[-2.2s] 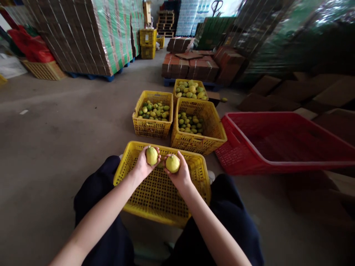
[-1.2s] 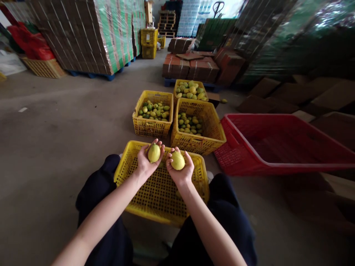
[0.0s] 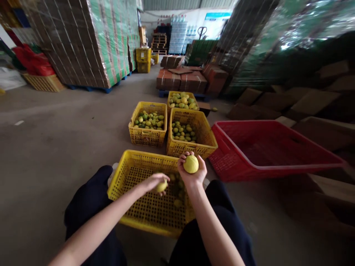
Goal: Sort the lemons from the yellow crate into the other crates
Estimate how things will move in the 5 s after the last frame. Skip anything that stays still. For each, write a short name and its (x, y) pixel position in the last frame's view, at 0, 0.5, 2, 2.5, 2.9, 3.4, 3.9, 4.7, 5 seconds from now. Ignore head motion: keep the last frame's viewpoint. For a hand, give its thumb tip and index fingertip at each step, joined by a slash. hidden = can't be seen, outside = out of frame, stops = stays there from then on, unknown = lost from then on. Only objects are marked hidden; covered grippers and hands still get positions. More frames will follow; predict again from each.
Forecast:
yellow lemon: (161, 185) (150, 150) hidden hidden hidden hidden hidden hidden hidden
yellow lemon: (191, 164) (199, 172) hidden hidden hidden hidden hidden hidden hidden
yellow lemon: (178, 202) (178, 202) (178, 202) (168, 188) (161, 178) (152, 166) (143, 166) (144, 169) (148, 161)
left hand: (167, 183)/(169, 182) (153, 133)/(153, 138) (143, 180)/(142, 176) (141, 182)/(140, 178) (145, 179)/(146, 173) (146, 159)/(155, 160) (140, 153)/(147, 155) (143, 151)/(149, 154) (143, 150)/(149, 153)
right hand: (195, 156)/(193, 154) (203, 164)/(200, 159) unknown

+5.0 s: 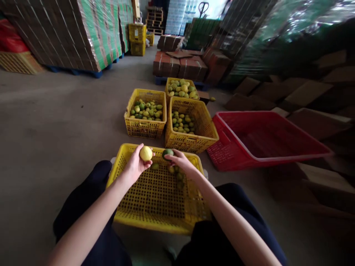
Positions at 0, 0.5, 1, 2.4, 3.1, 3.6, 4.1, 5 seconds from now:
yellow lemon: (146, 154) (152, 156) (157, 158) (159, 157) (163, 163) (161, 162) (160, 161) (163, 158)
dark green lemon: (168, 154) (177, 160) (171, 163) (175, 159) (180, 160) (176, 162) (175, 163) (177, 159)
left hand: (143, 145)/(151, 149) (153, 150)/(155, 154) (159, 151)/(160, 161) (167, 163)/(161, 151) (172, 172)/(163, 156) (169, 172)/(163, 157) (158, 154)/(160, 160) (161, 160)/(160, 150)
right hand: (163, 157)/(164, 155) (175, 164)/(175, 155) (169, 171)/(172, 157) (171, 167)/(174, 152) (176, 166)/(180, 153) (169, 171)/(177, 155) (180, 159)/(172, 159) (174, 168)/(179, 154)

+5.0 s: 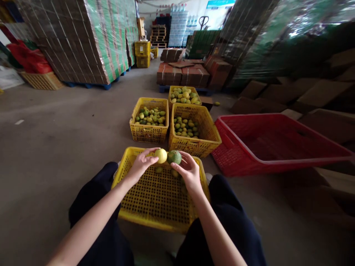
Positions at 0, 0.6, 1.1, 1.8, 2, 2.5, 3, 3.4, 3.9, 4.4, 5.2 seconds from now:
yellow lemon: (161, 156) (159, 155) (161, 155) (158, 154) (158, 153) (152, 161) (147, 166) (151, 174) (152, 177) (152, 173) (150, 161)
dark green lemon: (174, 157) (172, 157) (173, 159) (170, 158) (170, 158) (169, 162) (175, 171) (175, 174) (174, 177) (171, 177) (168, 164)
left hand: (159, 157)/(159, 150) (160, 157)/(160, 152) (158, 154)/(159, 152) (156, 152)/(158, 152) (158, 154)/(159, 151) (156, 150)/(156, 156) (150, 150)/(154, 162) (157, 157)/(161, 171) (161, 166)/(160, 178) (159, 157)/(159, 171) (148, 155)/(153, 157)
right hand: (170, 164)/(176, 153) (173, 160)/(175, 156) (178, 156)/(175, 157) (171, 155)/(171, 155) (172, 155)/(170, 155) (170, 151)/(168, 158) (174, 157)/(171, 163) (174, 160)/(171, 169) (171, 162)/(169, 173) (169, 162)/(167, 171) (172, 158)/(165, 161)

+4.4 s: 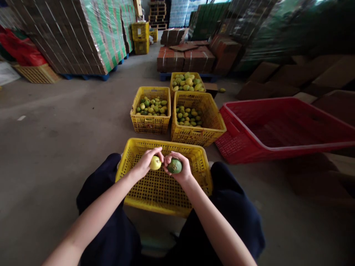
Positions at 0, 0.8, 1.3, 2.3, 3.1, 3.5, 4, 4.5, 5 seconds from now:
yellow lemon: (155, 163) (153, 152) (157, 145) (160, 142) (160, 144) (153, 150) (152, 152) (150, 152) (154, 156)
dark green lemon: (175, 166) (171, 154) (171, 152) (173, 146) (173, 147) (174, 154) (175, 158) (176, 159) (165, 149)
left hand: (162, 147)/(162, 161) (150, 146)/(156, 147) (158, 142)/(156, 139) (158, 142)/(158, 140) (159, 144)/(160, 142) (156, 140)/(159, 143) (150, 140)/(156, 148) (151, 142)/(155, 147) (153, 149)/(156, 143)
right hand: (172, 152)/(170, 161) (175, 148)/(168, 151) (167, 148)/(171, 149) (177, 151)/(178, 145) (175, 150)/(174, 142) (175, 145)/(172, 148) (178, 142)/(172, 151) (175, 145)/(173, 153) (164, 150)/(164, 141)

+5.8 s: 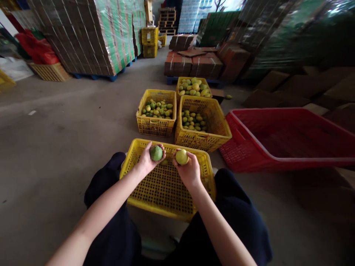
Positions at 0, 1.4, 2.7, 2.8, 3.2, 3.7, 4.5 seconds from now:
yellow lemon: (182, 157) (180, 164) (180, 164) (181, 164) (182, 166) (176, 157) (182, 158)
left hand: (154, 142)/(159, 144) (156, 147)/(161, 150) (157, 150)/(159, 152) (157, 149)/(159, 151) (158, 146)/(159, 150) (155, 146)/(157, 144) (156, 142)/(158, 136)
right hand: (184, 150)/(180, 151) (180, 154)/(178, 156) (183, 154)/(180, 157) (183, 155)/(181, 157) (183, 153)/(182, 160) (179, 150)/(174, 148) (186, 148)/(183, 146)

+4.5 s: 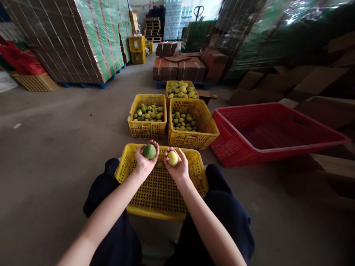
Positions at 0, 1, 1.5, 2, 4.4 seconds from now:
yellow lemon: (172, 158) (158, 189) (144, 106) hidden hidden
dark green lemon: (149, 151) (130, 155) (134, 157) (147, 169) hidden
yellow lemon: (159, 165) (159, 165) (159, 165) (159, 165) (141, 163)
left hand: (147, 145)/(149, 140) (128, 148)/(127, 146) (132, 149)/(132, 148) (148, 163)/(151, 164) (140, 153)/(144, 150)
right hand: (176, 148)/(173, 147) (155, 175)/(157, 180) (155, 121)/(152, 122) (176, 153)/(174, 152) (180, 174)/(179, 168)

